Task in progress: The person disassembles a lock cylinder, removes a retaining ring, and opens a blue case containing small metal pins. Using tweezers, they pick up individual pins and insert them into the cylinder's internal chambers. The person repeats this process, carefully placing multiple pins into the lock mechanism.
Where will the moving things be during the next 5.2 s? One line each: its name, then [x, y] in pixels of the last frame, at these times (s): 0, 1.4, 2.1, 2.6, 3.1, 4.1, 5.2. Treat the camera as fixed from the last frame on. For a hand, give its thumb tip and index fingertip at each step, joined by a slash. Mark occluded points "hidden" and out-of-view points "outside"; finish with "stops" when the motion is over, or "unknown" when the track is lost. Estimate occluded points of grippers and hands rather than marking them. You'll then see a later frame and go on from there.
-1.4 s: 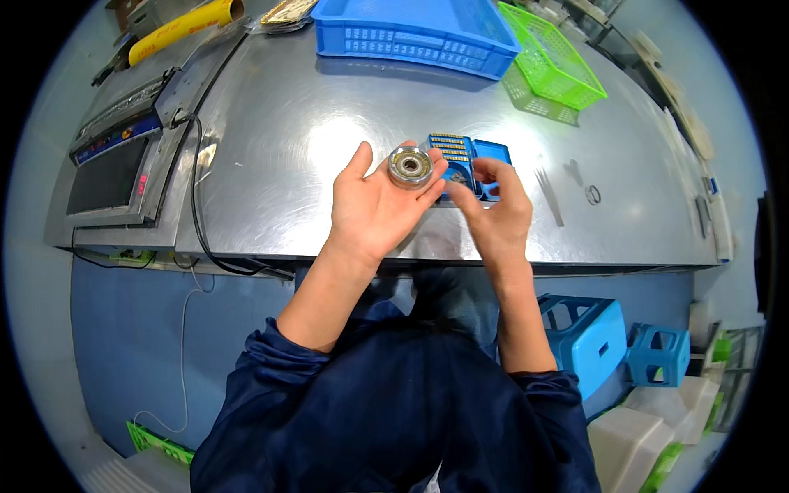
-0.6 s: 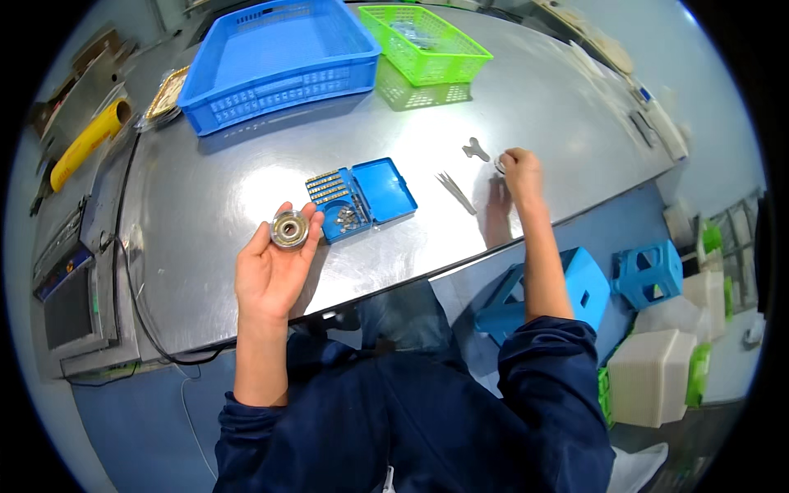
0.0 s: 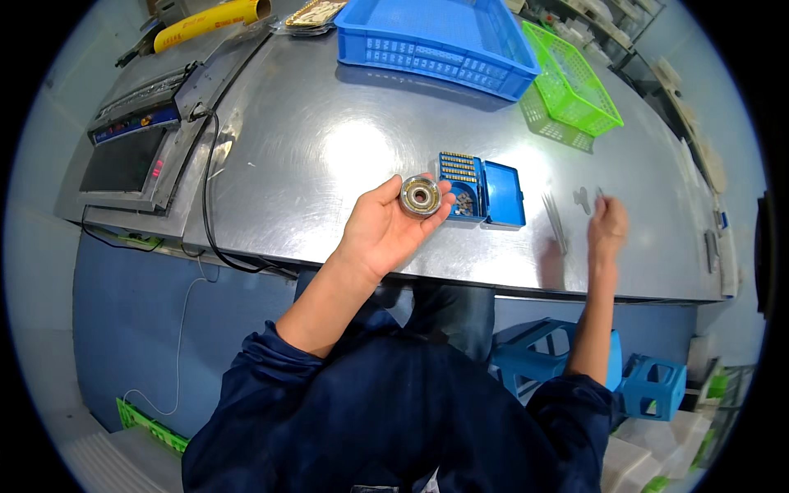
round metal lock cylinder: [420, 196] [408, 201] [420, 208] [425, 210] [424, 214] [429, 212] [419, 213]
metal retaining ring: [600, 195] hidden [596, 231] [547, 224] [421, 212] [432, 209] [413, 212]
flat T-shaped metal key tool: [582, 198] [582, 198] [582, 198] [582, 198] [582, 198] [583, 196] [416, 196]
left hand: [396, 177]/[432, 177] [405, 174]/[420, 183] [422, 191]/[434, 192] [405, 181]/[442, 193] [404, 190]/[436, 196] [433, 190]/[444, 194] [398, 187]/[432, 188]
right hand: [596, 200]/[597, 201] [591, 210]/[603, 204] [596, 228]/[600, 237] [570, 213]/[576, 207] [423, 223]/[430, 199] [576, 193]/[587, 198] [429, 199]/[430, 190]

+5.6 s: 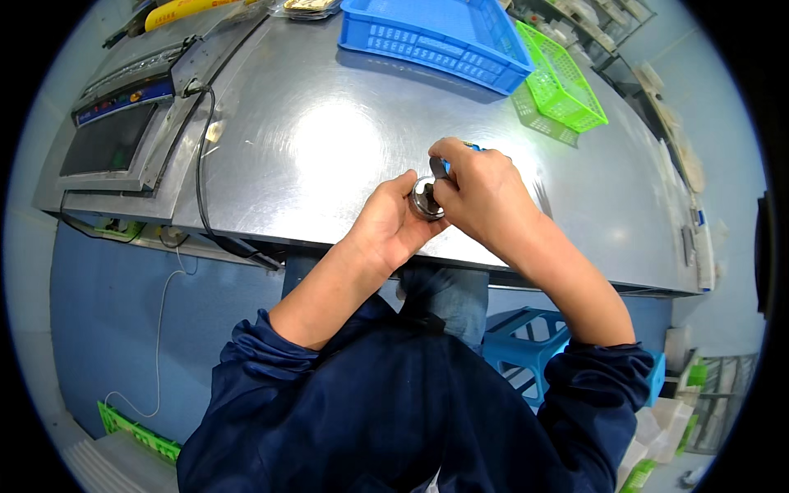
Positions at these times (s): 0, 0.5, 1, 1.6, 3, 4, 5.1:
round metal lock cylinder: [428, 198] [423, 200] [424, 198] [420, 199] [411, 195] [417, 204] [416, 208]
metal retaining ring: [428, 196] [423, 198] [424, 197] [420, 198] [411, 192] [417, 202] [416, 206]
flat T-shaped metal key tool: [436, 175] [437, 184] [424, 178] [426, 185] [411, 187] [410, 196] [408, 200]
left hand: [410, 173]/[440, 178] [408, 175]/[439, 184] [405, 173]/[431, 178] [402, 174]/[431, 179] [399, 172]/[423, 176] [409, 177]/[429, 181] [415, 178]/[431, 183]
right hand: [448, 184]/[444, 164] [435, 212]/[454, 191] [430, 190]/[449, 185] [434, 172]/[429, 159] [438, 189]/[429, 181] [442, 204]/[429, 201] [443, 206]/[429, 201]

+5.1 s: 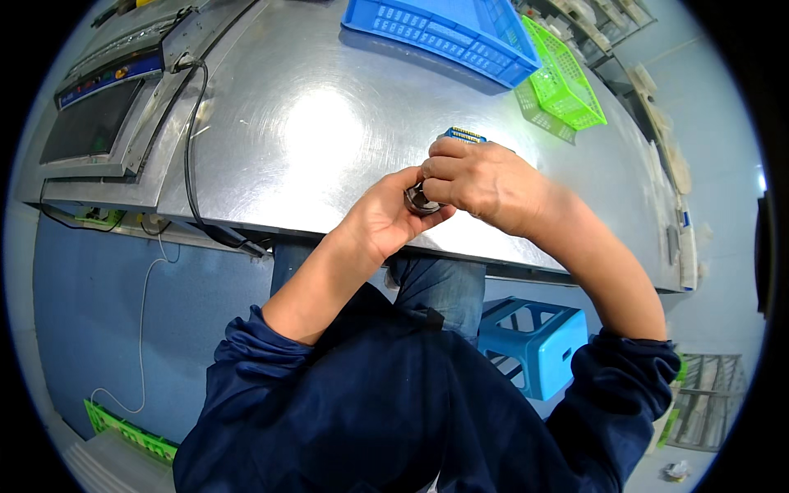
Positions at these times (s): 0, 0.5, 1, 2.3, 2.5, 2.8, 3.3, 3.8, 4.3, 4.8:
flat T-shaped metal key tool: [422, 191] [425, 185] [423, 188] [429, 185] [430, 178] [432, 183] [434, 190] [438, 179] [559, 161] [559, 187]
right hand: [455, 198]/[442, 193] [450, 186]/[444, 177] [445, 189]/[435, 181] [452, 188]/[452, 178] [444, 174]/[452, 174] [442, 175]/[449, 180] [453, 190]/[448, 183] [451, 187]/[446, 169] [561, 172]/[561, 164] [509, 203]/[514, 189]

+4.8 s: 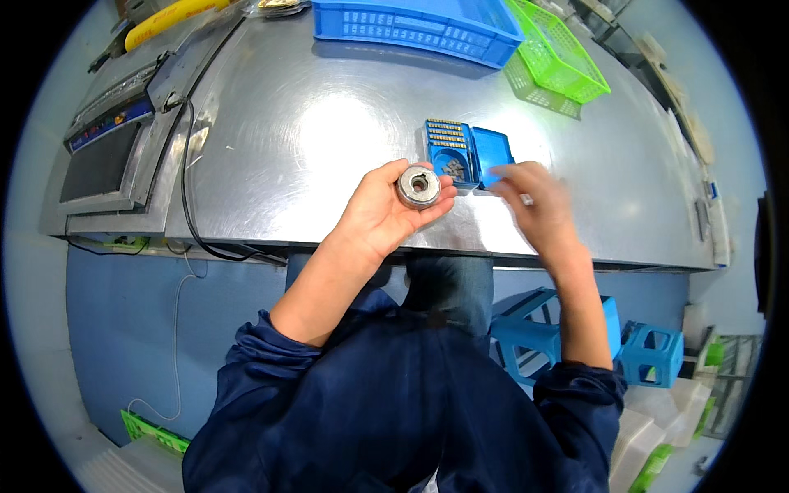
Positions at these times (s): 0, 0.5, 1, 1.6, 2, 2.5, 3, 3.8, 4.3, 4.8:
flat T-shaped metal key tool: [559, 167] [561, 197] [561, 197] [561, 197] [561, 197] [561, 197] [545, 187] [513, 169] [419, 183] [427, 179]
left hand: [403, 162]/[432, 169] [414, 168]/[440, 176] [411, 172]/[435, 180] [415, 173]/[442, 181] [409, 172]/[436, 178] [409, 172]/[436, 176] [396, 163]/[425, 175] [406, 161]/[434, 174] [402, 162]/[428, 169] [408, 167]/[436, 175]
right hand: [500, 191]/[504, 175] [438, 207]/[440, 205] [423, 205]/[436, 206] [428, 209]/[431, 205] [416, 205]/[430, 204] [427, 204]/[427, 201] [563, 184]/[580, 199] [516, 167]/[528, 177] [431, 183]/[433, 177] [435, 171]/[446, 170]

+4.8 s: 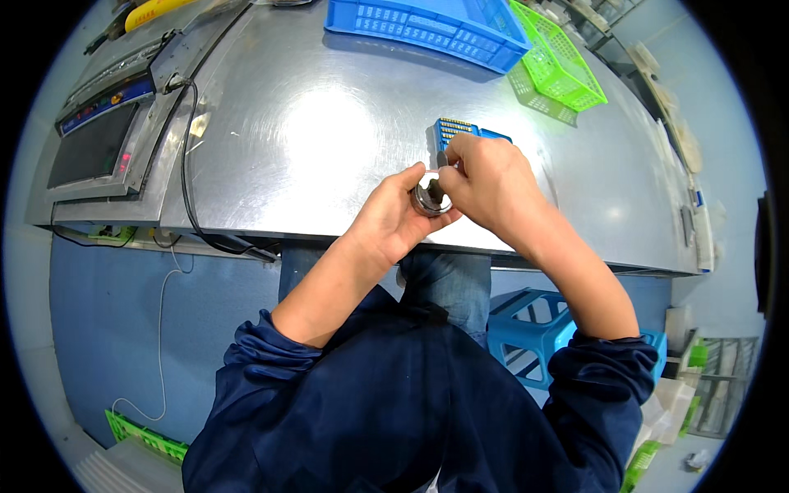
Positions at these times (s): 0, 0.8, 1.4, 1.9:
flat T-shaped metal key tool: [439, 176] [434, 179] [436, 184] [428, 189]
right hand: [450, 169]/[459, 168] [440, 179]/[466, 182] [431, 167]/[439, 155] [428, 174]/[467, 181]

